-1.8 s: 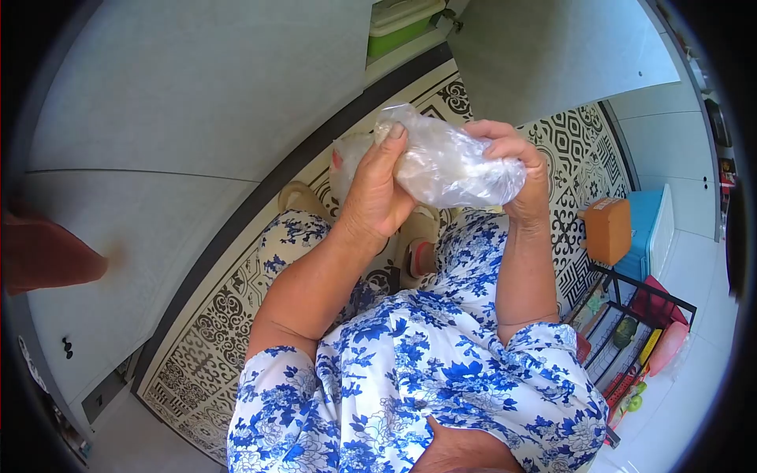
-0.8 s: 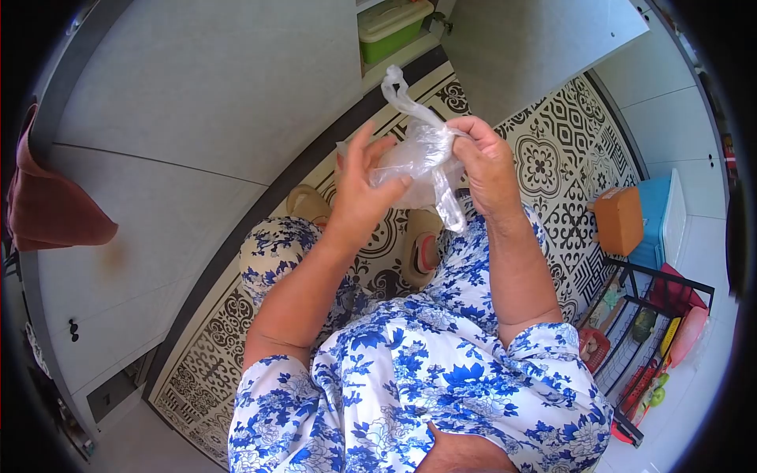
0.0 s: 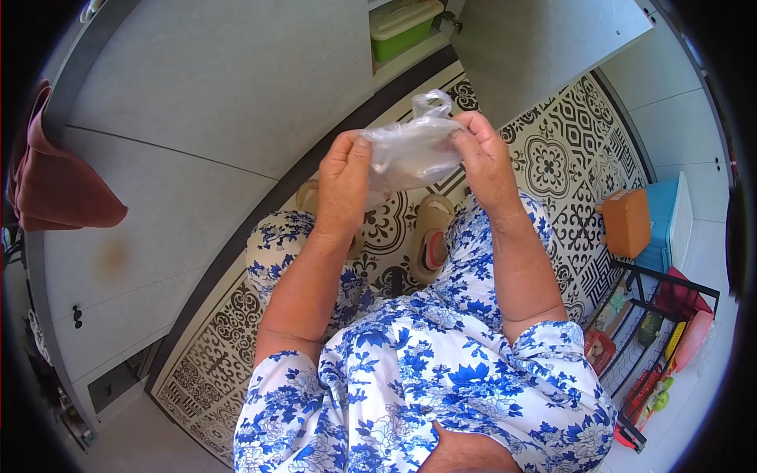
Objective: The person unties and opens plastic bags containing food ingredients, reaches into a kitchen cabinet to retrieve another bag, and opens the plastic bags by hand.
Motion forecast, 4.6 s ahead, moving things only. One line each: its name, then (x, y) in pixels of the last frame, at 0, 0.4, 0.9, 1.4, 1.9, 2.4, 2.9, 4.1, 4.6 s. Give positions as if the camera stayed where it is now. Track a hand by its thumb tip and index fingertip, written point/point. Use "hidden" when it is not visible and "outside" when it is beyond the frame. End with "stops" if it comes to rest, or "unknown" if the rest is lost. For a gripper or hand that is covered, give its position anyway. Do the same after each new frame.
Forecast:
clear plastic bag with a food pouch inside: (410, 151) (411, 152) (398, 159) (409, 153) (415, 213) (412, 216) (398, 187) (393, 139) (385, 142)
left hand: (362, 137)/(376, 137) (410, 170)/(409, 150) (361, 130)/(382, 136) (334, 149)/(346, 136) (298, 248)/(308, 251) (286, 252)/(282, 284) (307, 218)/(301, 236) (368, 124)/(380, 126) (370, 134)/(379, 136)
right hand: (454, 133)/(447, 133) (445, 138)/(440, 150) (429, 142)/(423, 152) (479, 120)/(462, 131) (521, 171)/(496, 162) (544, 206)/(548, 197) (528, 181)/(497, 158) (429, 106)/(424, 105) (392, 174)/(382, 164)

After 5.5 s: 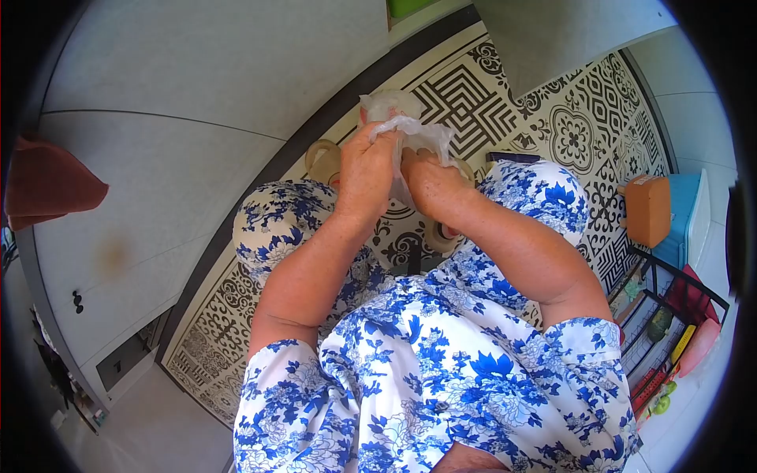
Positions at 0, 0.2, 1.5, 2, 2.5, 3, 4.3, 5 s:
clear plastic bag with a food pouch inside: (414, 144) (414, 141) (418, 123) (421, 113) (424, 106) (427, 113) (400, 125) (405, 127)
left hand: (395, 129)/(408, 127) (390, 123)/(403, 121) (374, 115)/(380, 102) (386, 102)/(396, 94) (374, 89)/(388, 87) (387, 114)/(386, 100) (400, 112)/(413, 106) (404, 117)/(415, 128)
right hand: (413, 183)/(410, 168) (412, 174)/(408, 162) (469, 93)/(460, 104) (458, 87)/(449, 96) (473, 75)/(458, 80) (472, 91)/(469, 91) (420, 114)/(414, 124) (416, 124)/(413, 125)

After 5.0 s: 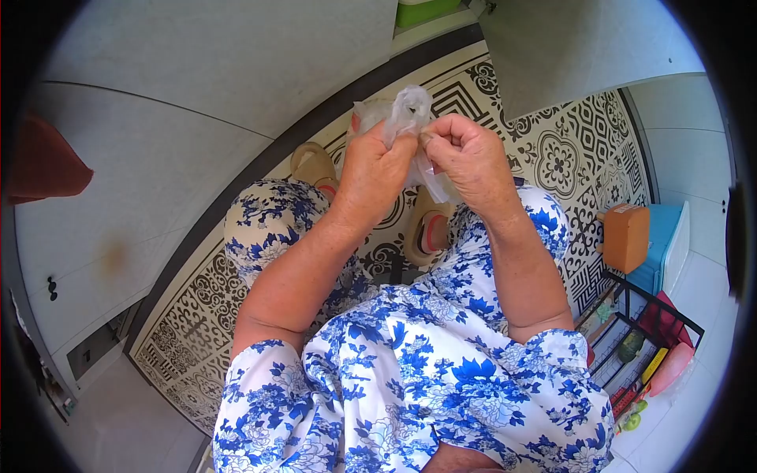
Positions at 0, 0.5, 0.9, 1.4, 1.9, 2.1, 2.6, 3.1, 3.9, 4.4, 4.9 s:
clear plastic bag with a food pouch inside: (414, 142) (408, 151) (410, 146) (421, 173) (426, 204) (431, 209) (434, 209) (434, 170) (421, 143) (401, 148) (401, 135)
left hand: (416, 132)/(423, 144) (410, 135)/(424, 148) (402, 142)/(409, 144) (384, 168)/(391, 164) (387, 220)/(385, 201) (383, 257)/(377, 240) (443, 259)/(429, 241) (392, 183)/(397, 189) (406, 143)/(411, 142) (379, 115)/(387, 117) (355, 100)/(371, 113)
right hand: (425, 140)/(421, 140) (420, 148)/(420, 149) (423, 150)/(421, 152) (465, 160)/(470, 163) (512, 308)/(541, 278) (514, 321)/(543, 284) (503, 296)/(543, 275) (515, 196)/(509, 178) (425, 178)/(432, 118) (429, 148)/(428, 142) (451, 152)/(449, 145)

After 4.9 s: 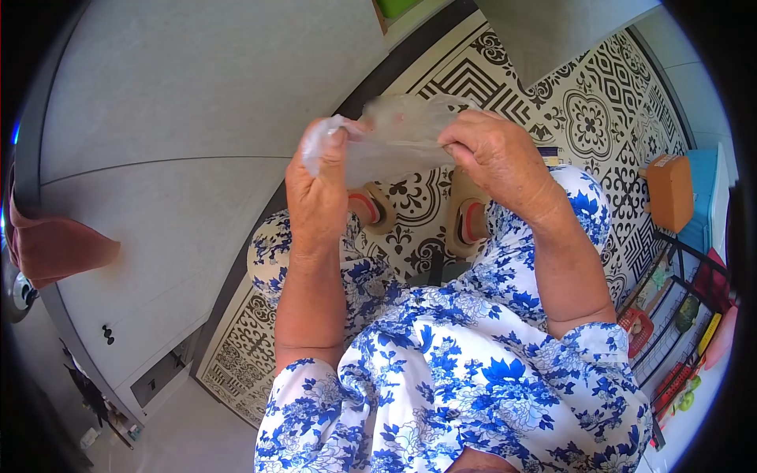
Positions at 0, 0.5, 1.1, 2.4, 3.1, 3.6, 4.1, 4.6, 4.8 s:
clear plastic bag with a food pouch inside: (396, 144) (410, 163) (414, 151) (379, 138) (410, 160) (406, 152) (434, 133) (436, 112) (438, 129)
left hand: (334, 126)/(358, 131) (377, 144)/(405, 162) (402, 155)/(397, 143) (329, 139)/(323, 130) (338, 128)/(358, 121) (396, 106)/(406, 83) (436, 125)/(443, 116) (449, 132)/(457, 119) (453, 175)/(464, 151)
right hand: (457, 146)/(453, 139) (443, 163)/(440, 160) (435, 142)/(430, 135) (436, 79)/(417, 81) (433, 105)/(413, 78) (403, 140)/(394, 129) (453, 98)/(435, 92) (434, 133)/(421, 112) (428, 153)/(422, 132)

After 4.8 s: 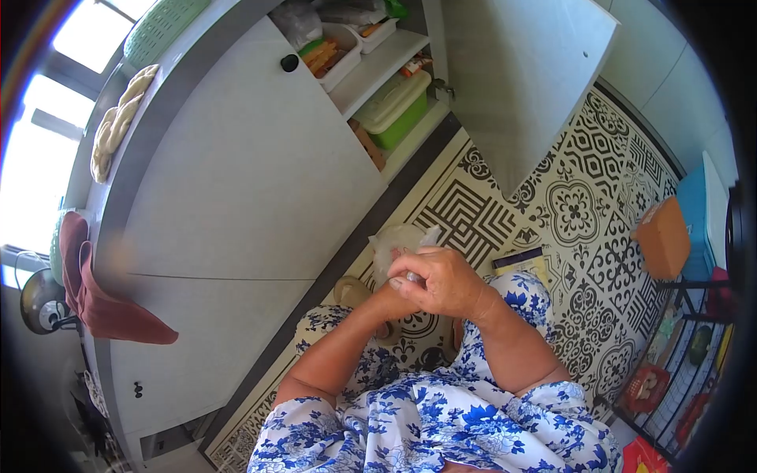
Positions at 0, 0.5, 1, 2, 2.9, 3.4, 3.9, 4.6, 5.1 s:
clear plastic bag with a food pouch inside: (416, 266) (408, 289) (402, 279) (401, 294) (404, 296) (398, 281) (389, 251) (390, 271) (409, 281)
left hand: (433, 294)/(441, 276) (416, 279)/(417, 281) (385, 263)/(397, 276) (399, 283)/(400, 267) (387, 273)/(384, 265) (371, 260)/(372, 252) (305, 260)/(323, 262) (385, 258)/(383, 261) (402, 269)/(402, 259)
right hand: (404, 286)/(401, 274) (409, 266)/(400, 249) (422, 258)/(418, 252) (407, 277)/(394, 265) (400, 264)/(393, 263) (407, 249)/(400, 241) (427, 223)/(417, 214) (395, 270)/(400, 264) (404, 256)/(402, 248)

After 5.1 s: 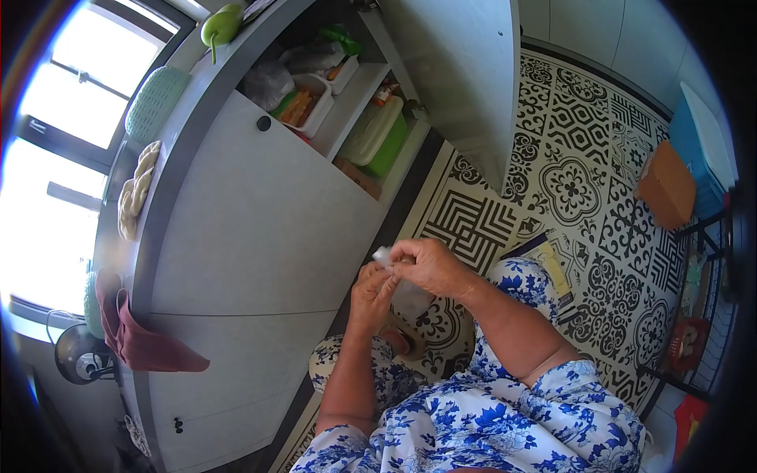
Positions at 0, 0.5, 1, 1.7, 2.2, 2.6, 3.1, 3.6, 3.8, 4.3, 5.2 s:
clear plastic bag with a food pouch inside: (405, 290) (403, 294) (407, 300) (364, 291) (382, 295) (387, 295) (386, 302) (384, 300) (381, 297) (381, 278) (387, 254)
left hand: (397, 280)/(397, 271) (392, 276)/(398, 273) (393, 285)/(397, 299) (376, 286)/(372, 277) (388, 286)/(381, 271) (374, 283)/(373, 268) (372, 286)/(367, 282) (375, 285)/(369, 281) (367, 286)/(363, 284) (356, 286)/(350, 281) (382, 237)/(375, 214)
right hand: (392, 267)/(390, 260) (393, 269)/(386, 256) (387, 279)/(383, 253) (399, 287)/(397, 288) (393, 287)/(395, 284) (389, 282)/(392, 280) (388, 280)/(382, 280) (389, 276)/(388, 278) (387, 276)/(388, 278) (391, 267)/(394, 265) (379, 261)/(375, 231)

